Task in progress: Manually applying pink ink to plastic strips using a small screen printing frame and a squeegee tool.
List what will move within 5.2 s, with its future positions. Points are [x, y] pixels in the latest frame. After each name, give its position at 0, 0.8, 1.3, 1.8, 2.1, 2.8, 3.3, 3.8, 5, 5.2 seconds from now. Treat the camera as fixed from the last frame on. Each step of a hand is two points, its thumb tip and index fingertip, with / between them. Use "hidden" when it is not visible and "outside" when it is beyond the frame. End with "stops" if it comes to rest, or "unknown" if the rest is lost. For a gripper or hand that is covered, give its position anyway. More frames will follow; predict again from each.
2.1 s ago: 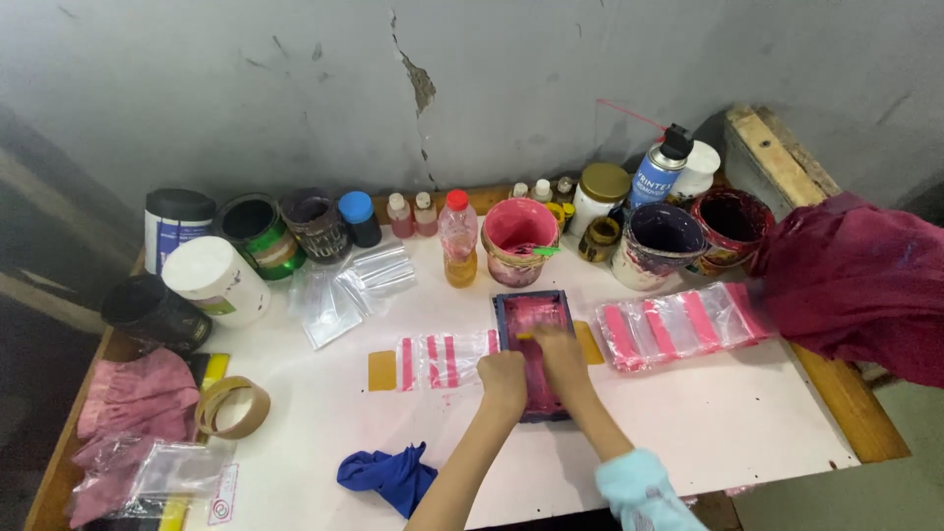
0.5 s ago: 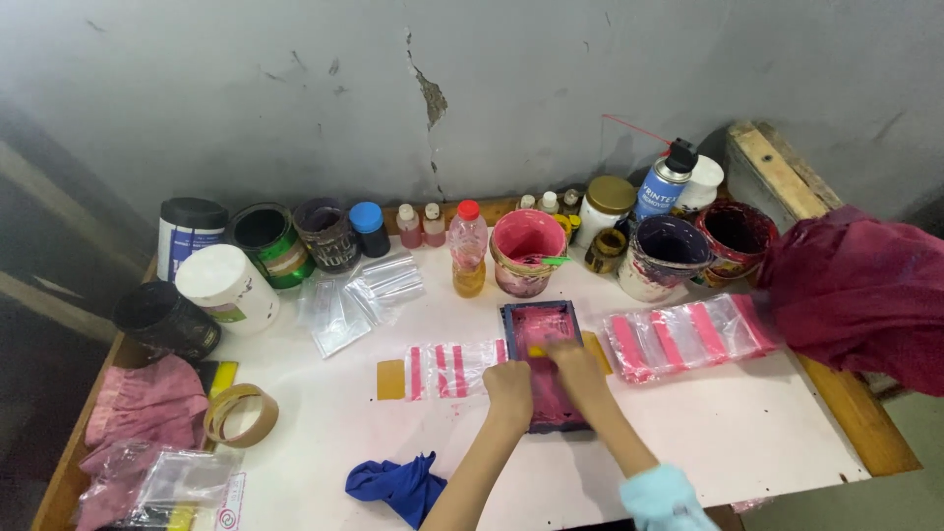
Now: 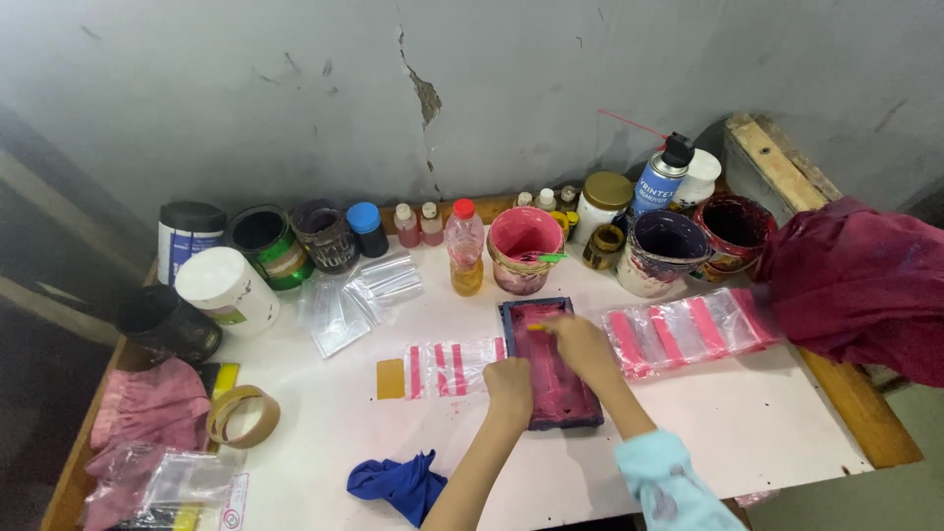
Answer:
yellow squeegee: [541, 326] [551, 402] [542, 337] [555, 356] [545, 325] [545, 372] [543, 345] [544, 339] [543, 325] [544, 370]
left hand: [511, 379]/[522, 386] [517, 414]/[518, 390] [509, 379]/[521, 385] [519, 376]/[530, 384] [515, 376]/[526, 384] [517, 379]/[526, 387] [514, 377]/[521, 385] [514, 379]/[523, 388] [513, 390]/[520, 388] [513, 379]/[524, 386]
right hand: [558, 331]/[541, 330] [574, 419]/[546, 395] [557, 345]/[539, 332] [571, 367]/[555, 353] [555, 333]/[544, 325] [556, 389]/[547, 379] [554, 354]/[540, 344] [561, 340]/[543, 339] [555, 331]/[537, 327] [555, 376]/[543, 368]

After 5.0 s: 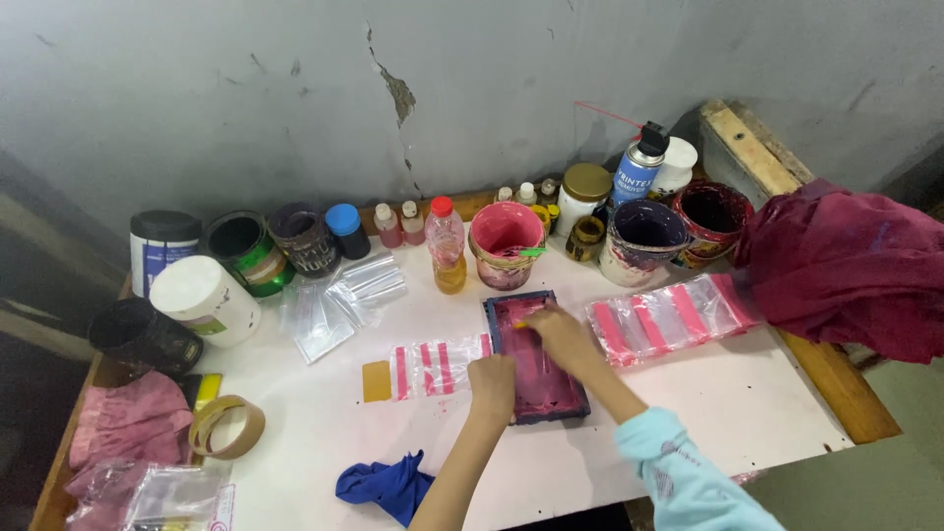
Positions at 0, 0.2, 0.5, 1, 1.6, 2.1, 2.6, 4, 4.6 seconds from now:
yellow squeegee: [527, 322] [530, 367] [535, 326] [534, 354] [518, 321] [527, 339] [519, 318] [519, 317] [539, 393]
left hand: [499, 388]/[505, 386] [497, 378]/[508, 384] [495, 377]/[507, 386] [505, 411]/[504, 384] [492, 376]/[501, 382] [493, 375]/[502, 382] [492, 378]/[503, 386] [492, 377]/[502, 383] [514, 424]/[497, 380]
right hand: [539, 327]/[521, 324] [541, 372]/[528, 364] [547, 333]/[533, 330] [543, 365]/[538, 358] [528, 324]/[514, 317] [538, 340]/[526, 338] [533, 321]/[515, 316] [531, 321]/[513, 316] [564, 406]/[538, 383]

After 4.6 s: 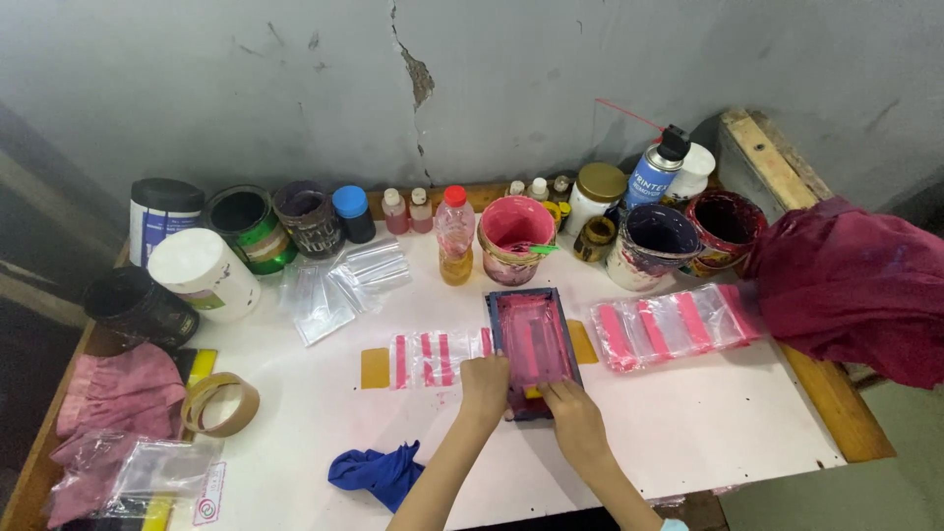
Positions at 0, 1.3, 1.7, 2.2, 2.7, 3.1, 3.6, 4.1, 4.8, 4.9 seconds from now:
yellow squeegee: [538, 391] [531, 353] [538, 389] [544, 364] [546, 358] [541, 337] [533, 371] [526, 319] stops
left hand: [511, 420]/[496, 375] [494, 372]/[502, 378] [495, 389]/[498, 381] [501, 392]/[498, 370] [505, 417]/[502, 373] [505, 417]/[504, 376] [507, 422]/[503, 372] [509, 418]/[504, 368] [497, 404]/[499, 367] [497, 413]/[501, 364]
right hand: [562, 405]/[539, 381] [539, 360]/[528, 352] [549, 401]/[536, 384] [559, 379]/[545, 366] [552, 374]/[553, 371] [536, 340]/[540, 342] [547, 377]/[532, 368] [540, 324]/[523, 317] [541, 317]/[519, 305] [538, 322]/[516, 310]

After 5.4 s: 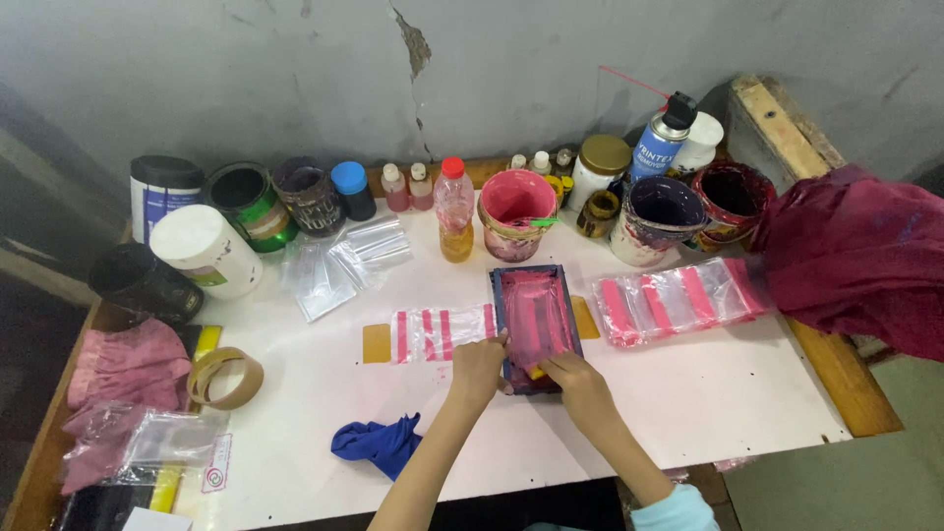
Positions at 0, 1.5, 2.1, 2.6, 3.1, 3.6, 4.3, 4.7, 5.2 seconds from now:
yellow squeegee: [541, 370] [534, 362] [537, 345] [534, 298] [537, 322] [536, 356] [536, 330] [545, 371] [548, 376]
left hand: [503, 395]/[505, 343] [512, 399]/[505, 340] [510, 397]/[506, 340] [507, 394]/[504, 341] [506, 395]/[499, 351] [511, 396]/[500, 351] [511, 395]/[501, 346] [512, 395]/[504, 335] [481, 354]/[484, 325]
right hand: [558, 372]/[540, 363] [560, 376]/[533, 352] [556, 355]/[533, 342] [548, 307]/[534, 299] [544, 330]/[536, 321] [548, 369]/[535, 355] [544, 340]/[532, 328] [566, 382]/[546, 366] [580, 393]/[549, 375]

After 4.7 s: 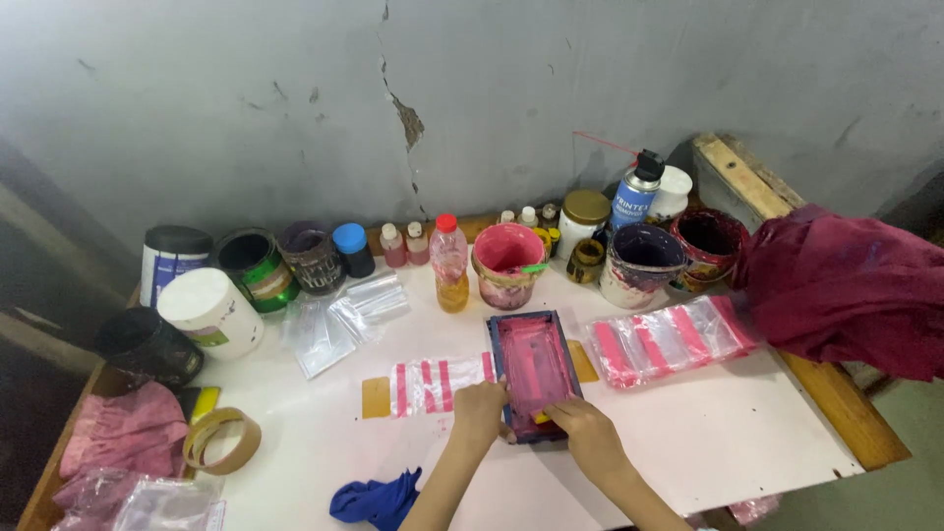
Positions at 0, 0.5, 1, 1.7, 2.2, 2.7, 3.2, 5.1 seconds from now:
small dark screen printing frame with pink ink: [535, 375] [536, 372] [536, 373] [537, 370] [535, 370] [536, 370] [538, 368] [285, 423]
yellow squeegee: [546, 416] [549, 420] [545, 424] [558, 413] [559, 412] [560, 414] [562, 422] [309, 469]
left hand: [515, 443]/[503, 382] [480, 400]/[482, 370] [459, 391]/[470, 359] [463, 397]/[470, 367] [460, 405]/[471, 367] stops
right hand: [567, 426]/[546, 410] [583, 436]/[549, 418] [515, 444]/[517, 420] [523, 436]/[519, 423] [521, 435]/[521, 422] [525, 436]/[523, 423] [531, 433]/[527, 422] [259, 505]/[262, 489]

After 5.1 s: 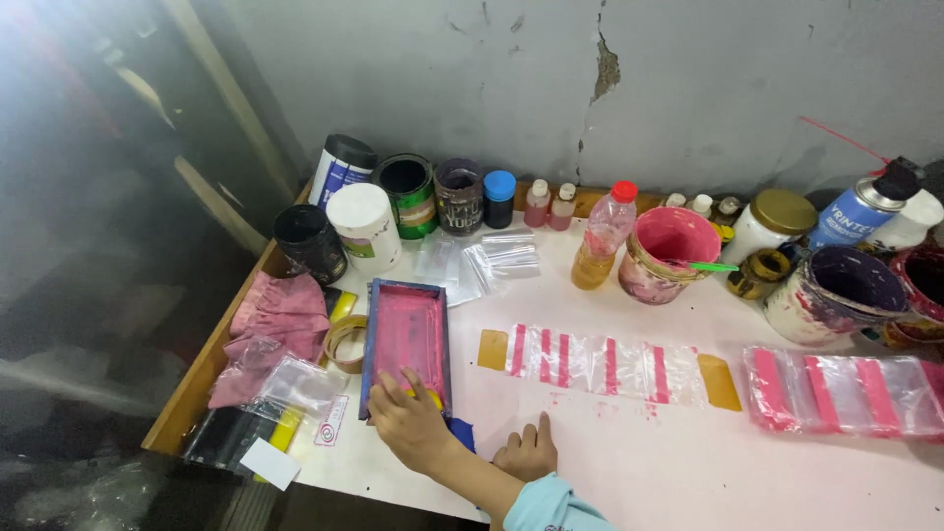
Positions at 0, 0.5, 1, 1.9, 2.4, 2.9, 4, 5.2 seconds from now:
blue cloth: [460, 434] [467, 451] [601, 455] [592, 457] [562, 452] [725, 498] [721, 490] [653, 433]
right hand: [373, 414]/[378, 401] [465, 463]/[476, 437] [614, 463]/[597, 419] [560, 427]/[560, 391] [529, 419]/[531, 388] [680, 443]/[693, 415] [671, 436]/[674, 420] [618, 395]/[613, 369]

